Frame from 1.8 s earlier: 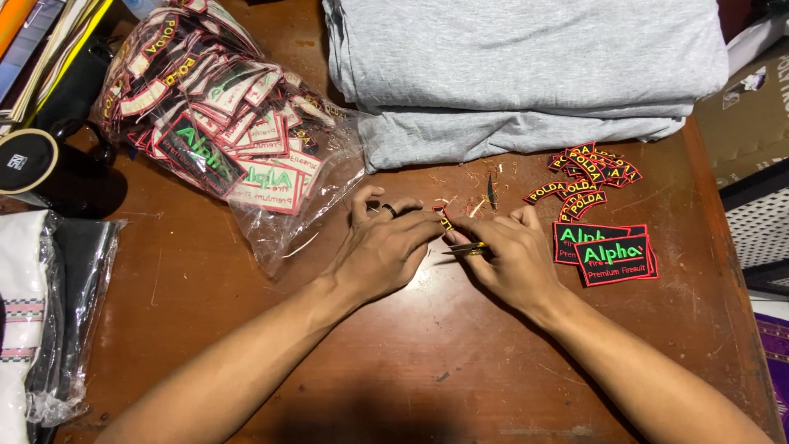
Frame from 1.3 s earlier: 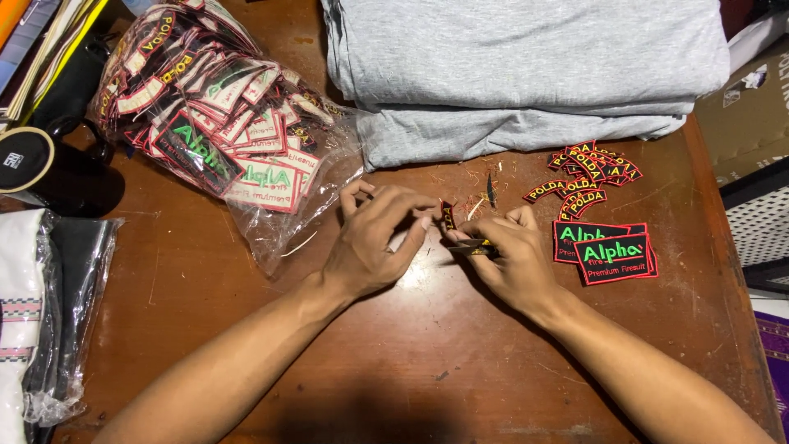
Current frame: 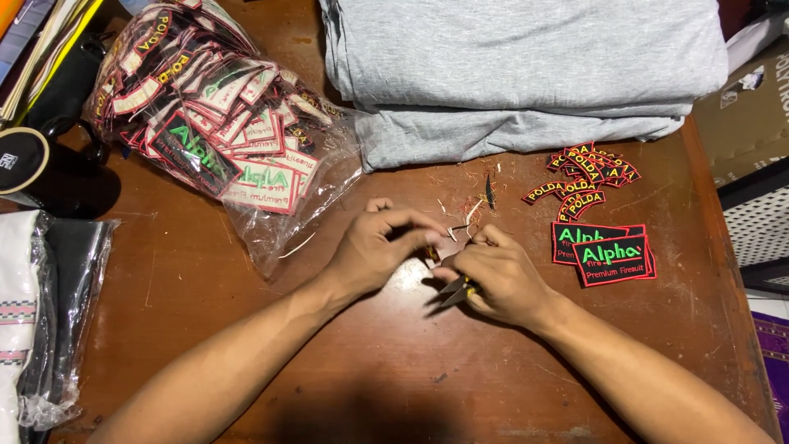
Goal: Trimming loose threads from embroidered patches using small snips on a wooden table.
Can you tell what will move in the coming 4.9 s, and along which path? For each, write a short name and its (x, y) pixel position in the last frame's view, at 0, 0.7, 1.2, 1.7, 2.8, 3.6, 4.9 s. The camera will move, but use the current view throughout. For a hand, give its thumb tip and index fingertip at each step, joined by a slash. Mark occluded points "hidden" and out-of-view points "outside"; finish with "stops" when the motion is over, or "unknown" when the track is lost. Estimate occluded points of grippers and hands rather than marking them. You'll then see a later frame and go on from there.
small yellow-handled thread snips: (454, 292) (490, 256) (523, 234) (504, 243) (513, 222) (511, 242) (497, 264)
curved POLDA patch: (433, 253) (429, 231) (461, 227) (452, 239) (450, 219) (447, 217) (451, 240)
dark fabric scrap: (488, 189) (439, 201) stops
left hand: (441, 235)/(445, 230) (426, 217)/(426, 203) (444, 240)/(451, 223) (447, 242)/(444, 242) (432, 226)/(446, 220) (426, 208)/(426, 211) (445, 243)/(448, 227)
right hand: (437, 271)/(450, 278) (472, 234)/(459, 212) (482, 213)/(479, 209) (457, 233)/(456, 231) (472, 214)/(470, 211) (477, 220)/(484, 201) (457, 249)/(458, 245)

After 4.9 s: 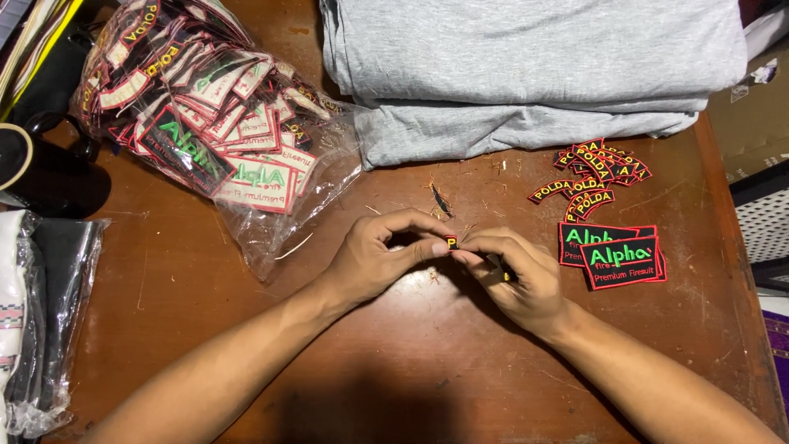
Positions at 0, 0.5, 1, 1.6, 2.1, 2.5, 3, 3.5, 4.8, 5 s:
small yellow-handled thread snips: (503, 270) (502, 241) (475, 218) (466, 223) (464, 225) (471, 219) (473, 220) (469, 223) (462, 228) (462, 220)
curved POLDA patch: (455, 244) (448, 228) (447, 217) (445, 223) (445, 225) (444, 222) (443, 222) (445, 224) stops
left hand: (448, 248)/(451, 230) (436, 221)/(439, 217) (428, 214)/(435, 213) (434, 223)/(441, 223) (435, 225)/(442, 224) (431, 221)/(438, 218) (432, 221)/(438, 219) (432, 221)/(439, 219) (437, 226)/(445, 223) (431, 218)/(439, 217)
right hand: (461, 253)/(462, 249) (460, 241)/(473, 205) (468, 232)/(467, 200) (474, 236)/(461, 214) (476, 234)/(461, 216) (476, 227)/(466, 207) (477, 231)/(464, 211) (476, 233)/(463, 213) (462, 234)/(448, 215) (469, 229)/(459, 204)

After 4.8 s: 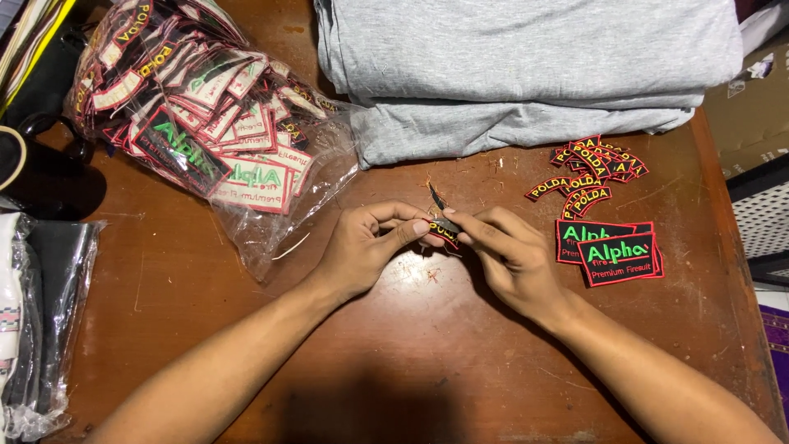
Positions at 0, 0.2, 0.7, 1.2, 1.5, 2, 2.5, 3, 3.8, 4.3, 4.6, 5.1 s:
small yellow-handled thread snips: (459, 227) (459, 219) (456, 222) (460, 213) (458, 216) (460, 217) (480, 196) (493, 220) (455, 214) (457, 224) (468, 214) (502, 200)
curved POLDA patch: (443, 233) (442, 229) (441, 226) (443, 224) (442, 223) (442, 213) (447, 218) (447, 216) (436, 190) (450, 206) (445, 209) (438, 199)
left hand: (434, 226)/(441, 222) (427, 218)/(436, 216) (429, 221)/(436, 214) (428, 218)/(435, 212) (428, 216)/(435, 209) (424, 212)/(435, 205) (425, 216)/(434, 209) (420, 212)/(421, 200) (422, 208)/(425, 199) (433, 222)/(440, 207) (432, 223)/(440, 207) (423, 213)/(433, 197)
right hand: (459, 233)/(444, 215) (466, 229)/(455, 203) (464, 233)/(456, 207) (471, 228)/(466, 199) (468, 231)/(461, 204) (465, 230)/(461, 205) (487, 211)/(487, 180) (466, 228)/(468, 210) (471, 230)/(455, 204) (465, 235)/(451, 216) (482, 218)/(463, 200) (505, 210)/(505, 181)

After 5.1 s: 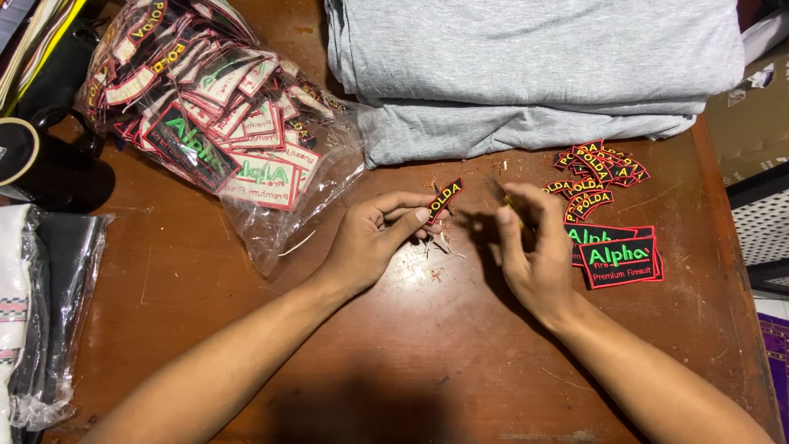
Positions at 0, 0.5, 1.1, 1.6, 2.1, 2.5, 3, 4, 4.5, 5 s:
small yellow-handled thread snips: (507, 201) (470, 218) (464, 229) (466, 227) (489, 210) (494, 204) (497, 221) (605, 171) (618, 185) (526, 222)
curved POLDA patch: (444, 199) (442, 198) (438, 198) (441, 199) (444, 205) (454, 215) (456, 234) (595, 177) (613, 189) (613, 189)
left hand: (429, 212)/(439, 196) (425, 212)/(438, 196) (424, 211)/(437, 195) (425, 209)/(439, 195) (427, 215)/(441, 201) (433, 222)/(447, 207) (436, 228)/(450, 214) (367, 162)/(369, 152) (337, 187)/(345, 151) (339, 197)/(347, 155)
right hand: (510, 210)/(510, 183) (469, 230)/(470, 207) (458, 240)/(459, 221) (466, 240)/(467, 224) (484, 221)/(491, 200) (490, 208)/(493, 193) (465, 223)/(472, 231) (588, 170)/(595, 184) (601, 181)/(610, 185) (521, 225)/(520, 209)

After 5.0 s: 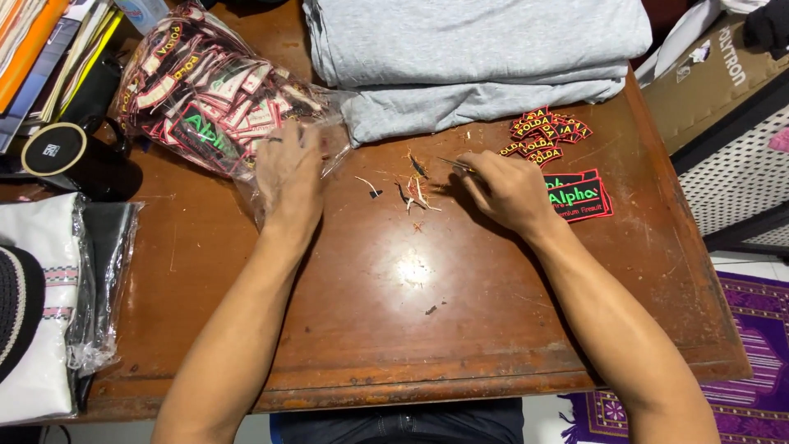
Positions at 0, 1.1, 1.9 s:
small yellow-handled thread snips: (466, 169) (478, 156) (467, 171)
left hand: (309, 171)/(310, 131) (420, 217)/(423, 208) (393, 184)/(399, 160)
right hand: (462, 173)/(458, 158) (460, 158)/(462, 166) (442, 181)/(456, 195)

